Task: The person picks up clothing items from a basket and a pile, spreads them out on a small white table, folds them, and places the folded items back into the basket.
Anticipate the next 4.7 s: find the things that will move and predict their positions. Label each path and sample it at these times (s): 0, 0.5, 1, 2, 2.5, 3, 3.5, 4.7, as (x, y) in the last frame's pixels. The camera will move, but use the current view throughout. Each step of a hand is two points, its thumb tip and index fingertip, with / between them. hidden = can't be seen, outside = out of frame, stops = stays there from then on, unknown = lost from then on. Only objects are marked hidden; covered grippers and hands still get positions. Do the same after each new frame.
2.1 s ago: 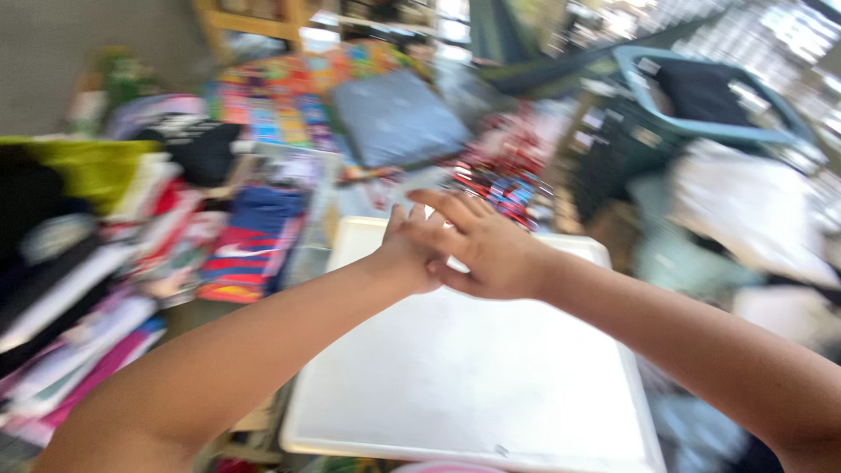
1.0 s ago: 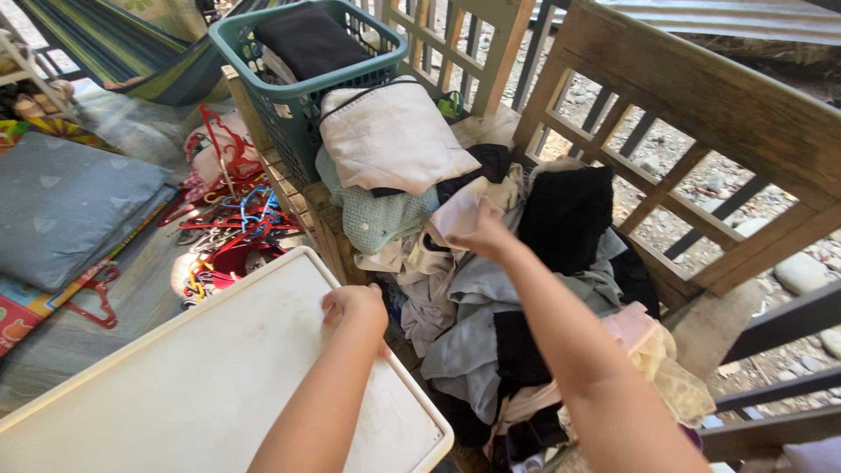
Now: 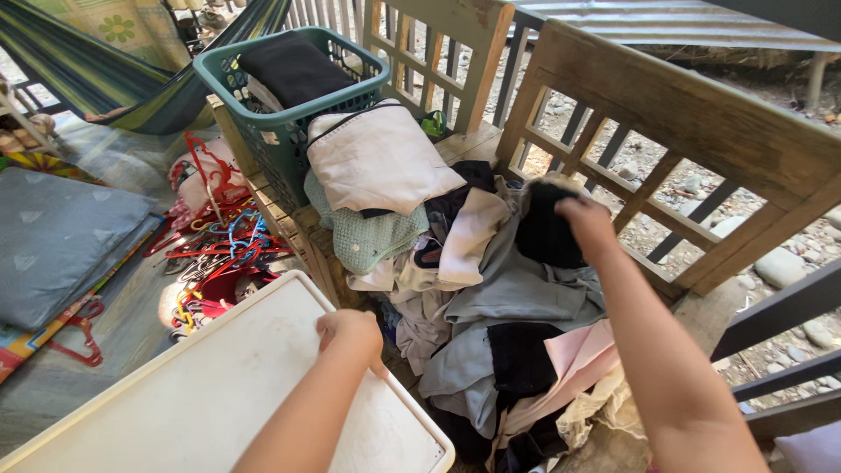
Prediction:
black lace top: (549, 227) (416, 224) (218, 294) (152, 458) (75, 345) (103, 387) (214, 417) (210, 415)
left hand: (383, 380)/(357, 327) (460, 267)/(416, 184) (229, 389)/(242, 352) outside outside outside outside outside
right hand: (562, 205)/(561, 203) (487, 115)/(438, 118) (299, 74)/(266, 89) (283, 386)/(236, 363) (279, 167)/(263, 148) (389, 254)/(382, 250) (409, 323)/(402, 319) (405, 317)/(405, 303)

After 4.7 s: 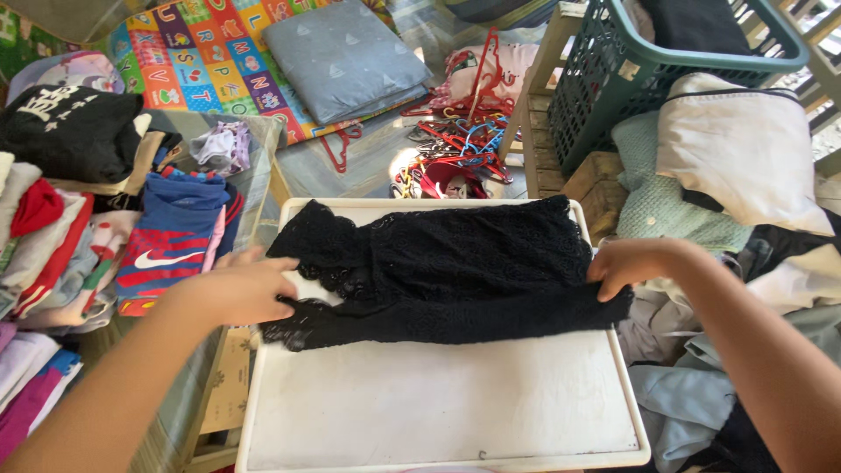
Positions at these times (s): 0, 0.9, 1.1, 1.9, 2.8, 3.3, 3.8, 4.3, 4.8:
black lace top: (447, 276) (435, 238) (430, 239) (422, 254) (402, 284) (377, 276) (362, 267) (419, 241) (397, 274)
left hand: (284, 314)/(293, 297) (337, 200)/(305, 179) (307, 197)/(294, 190) (463, 286)/(451, 243) (364, 200)/(404, 206) (338, 241)/(333, 213) (394, 288)/(382, 254) (369, 206)/(421, 252) (365, 233)/(406, 239)
right hand: (611, 303)/(612, 290) (521, 205)/(529, 178) (532, 224)/(547, 195) (540, 230)/(576, 208) (462, 221)/(452, 194) (425, 243)/(439, 222) (426, 260)/(438, 265) (426, 263)/(410, 237) (447, 278)/(461, 228)

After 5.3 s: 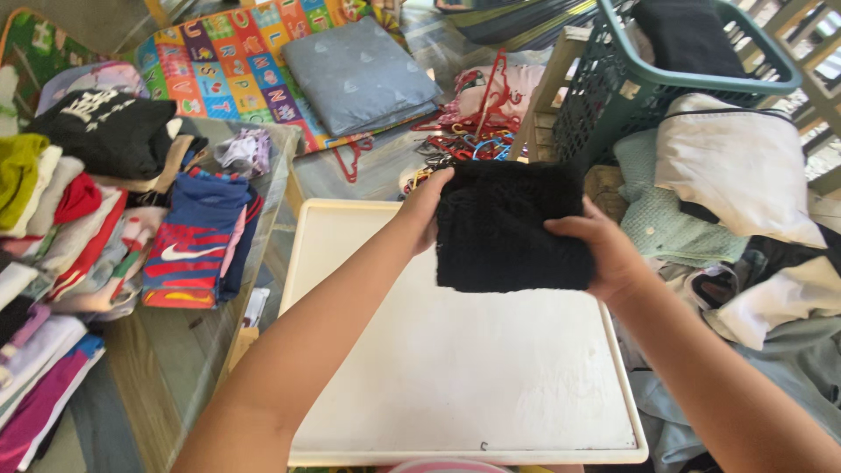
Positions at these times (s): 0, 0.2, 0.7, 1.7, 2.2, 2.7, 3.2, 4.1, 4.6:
black lace top: (510, 229) (587, 193) (644, 76) outside outside (691, 44) stops
white tabletop board: (453, 331) (453, 331) (436, 278) (492, 233) (492, 233) (461, 239) (436, 292) (433, 336) (432, 320)
left hand: (448, 174)/(470, 183) (481, 236)/(463, 201) (475, 250)/(463, 195) (576, 54)/(564, 62) (599, 82)/(615, 56) (521, 219)/(520, 174) (500, 243)/(499, 194) (445, 261)/(434, 209) (440, 262)/(433, 213)
right hand: (551, 228)/(541, 190) (614, 193)/(605, 139) (656, 107)/(654, 61) outside (674, 46)/(677, 22) (602, 46)/(605, 7) (490, 160)/(470, 120) (538, 261)/(554, 231) (552, 271)/(557, 251)

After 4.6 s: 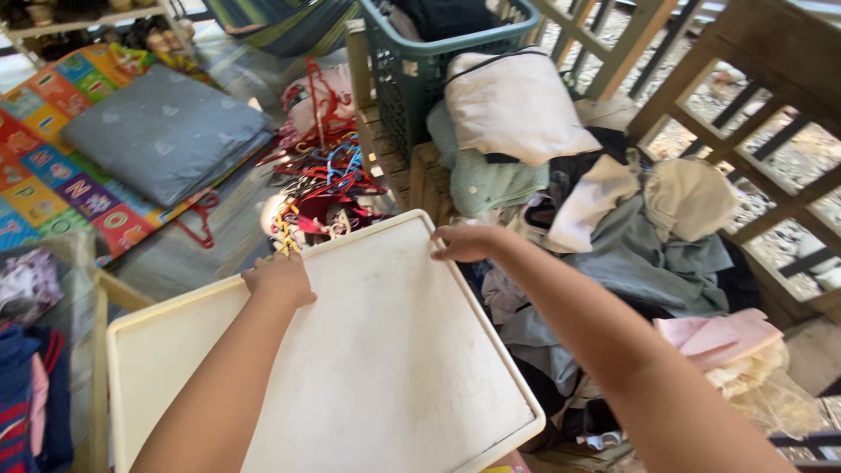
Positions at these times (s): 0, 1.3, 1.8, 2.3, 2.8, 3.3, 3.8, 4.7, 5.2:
white lace-trimmed shorts: (689, 198) (665, 169) (451, 237) (257, 171) (326, 331) (369, 333) (337, 324) (329, 342) (357, 319)
white tabletop board: (322, 368) (338, 399) stops
left hand: (317, 300)/(291, 252) (580, 163)/(577, 116) (376, 176)/(390, 137) (122, 138)/(109, 131) (302, 445)/(301, 437) (300, 394)/(311, 368) (224, 445)/(223, 397) (97, 228)/(84, 219) (232, 312)/(227, 305)
right hand: (429, 260)/(429, 237) (736, 101)/(745, 71) (560, 46)/(536, 10) (356, 55)/(344, 33) (459, 363)/(446, 368) (399, 284)/(411, 255) (372, 371)/(366, 333) (424, 206)/(406, 205) (413, 224)/(415, 219)

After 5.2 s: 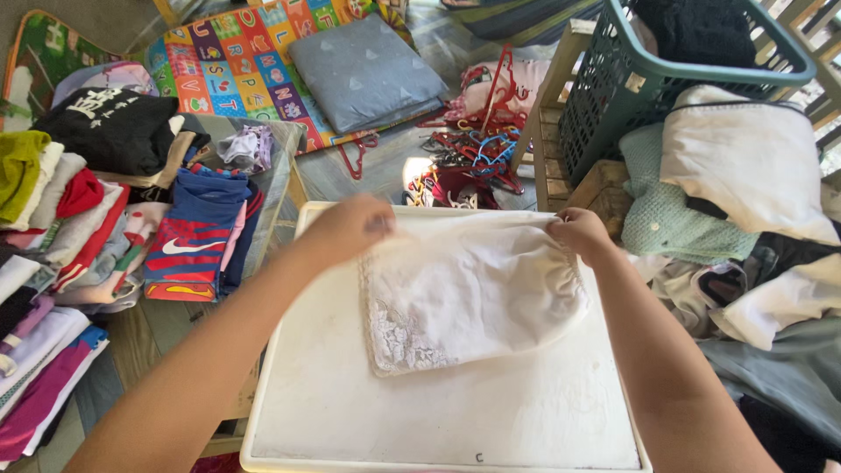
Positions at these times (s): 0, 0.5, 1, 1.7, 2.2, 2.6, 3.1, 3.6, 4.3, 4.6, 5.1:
white lace-trimmed shorts: (467, 289) (472, 295) (476, 290) (425, 299) (435, 284) (556, 176) (539, 133) (618, 77) outside outside (633, 34)
white tabletop board: (444, 342) (444, 342) (444, 342) (444, 342) (444, 342) (434, 339) (422, 339) (414, 313) (470, 294) stops
left hand: (387, 232)/(385, 225) (439, 297)/(433, 276) (447, 276)/(441, 252) (383, 267)/(345, 252) (434, 241)/(457, 210) (447, 236)/(433, 192) (448, 203)/(438, 197) (474, 206)/(456, 196) (597, 7)/(600, 41) outside (626, 62)/(602, 44)
right hand: (549, 226)/(552, 224) (556, 232)/(561, 221) (533, 243)/(522, 228) (449, 247)/(451, 236) (473, 257)/(454, 217) (576, 152)/(552, 124) (560, 117)/(535, 101) (642, 64)/(608, 54) outside outside (674, 46)/(709, 47)

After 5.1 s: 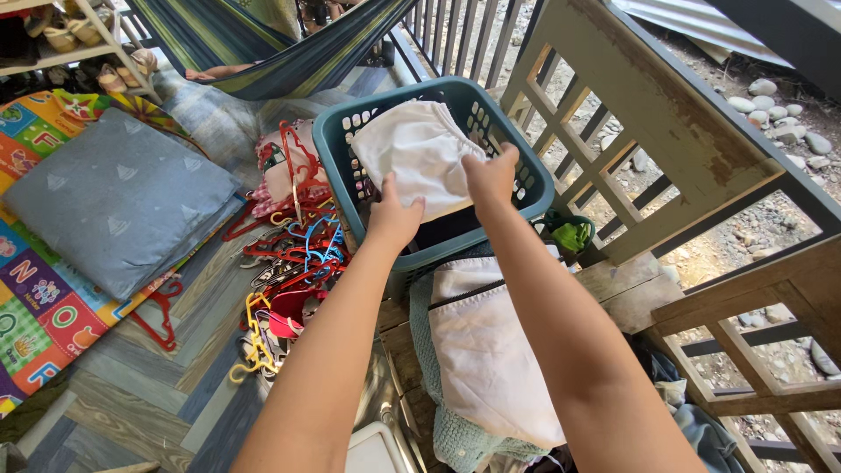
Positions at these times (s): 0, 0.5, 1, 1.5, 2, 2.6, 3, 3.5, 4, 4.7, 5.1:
white lace-trimmed shorts: (418, 158) (427, 156) (422, 144) (460, 176) stops
white tabletop board: (371, 451) (371, 451) (371, 451) outside outside outside outside outside outside stops
left hand: (421, 200)/(389, 173) (421, 182)/(403, 148) (428, 183)/(421, 150) (365, 408)/(351, 371) (339, 451)/(330, 439) outside outside outside outside outside outside
right hand: (470, 158)/(507, 148) (475, 157)/(486, 119) (429, 168)/(426, 138) (407, 229)/(399, 185) (339, 373)/(318, 342) outside/(441, 465) outside outside (572, 439)/(650, 420) (530, 453)/(605, 432) (749, 446)/(732, 441)

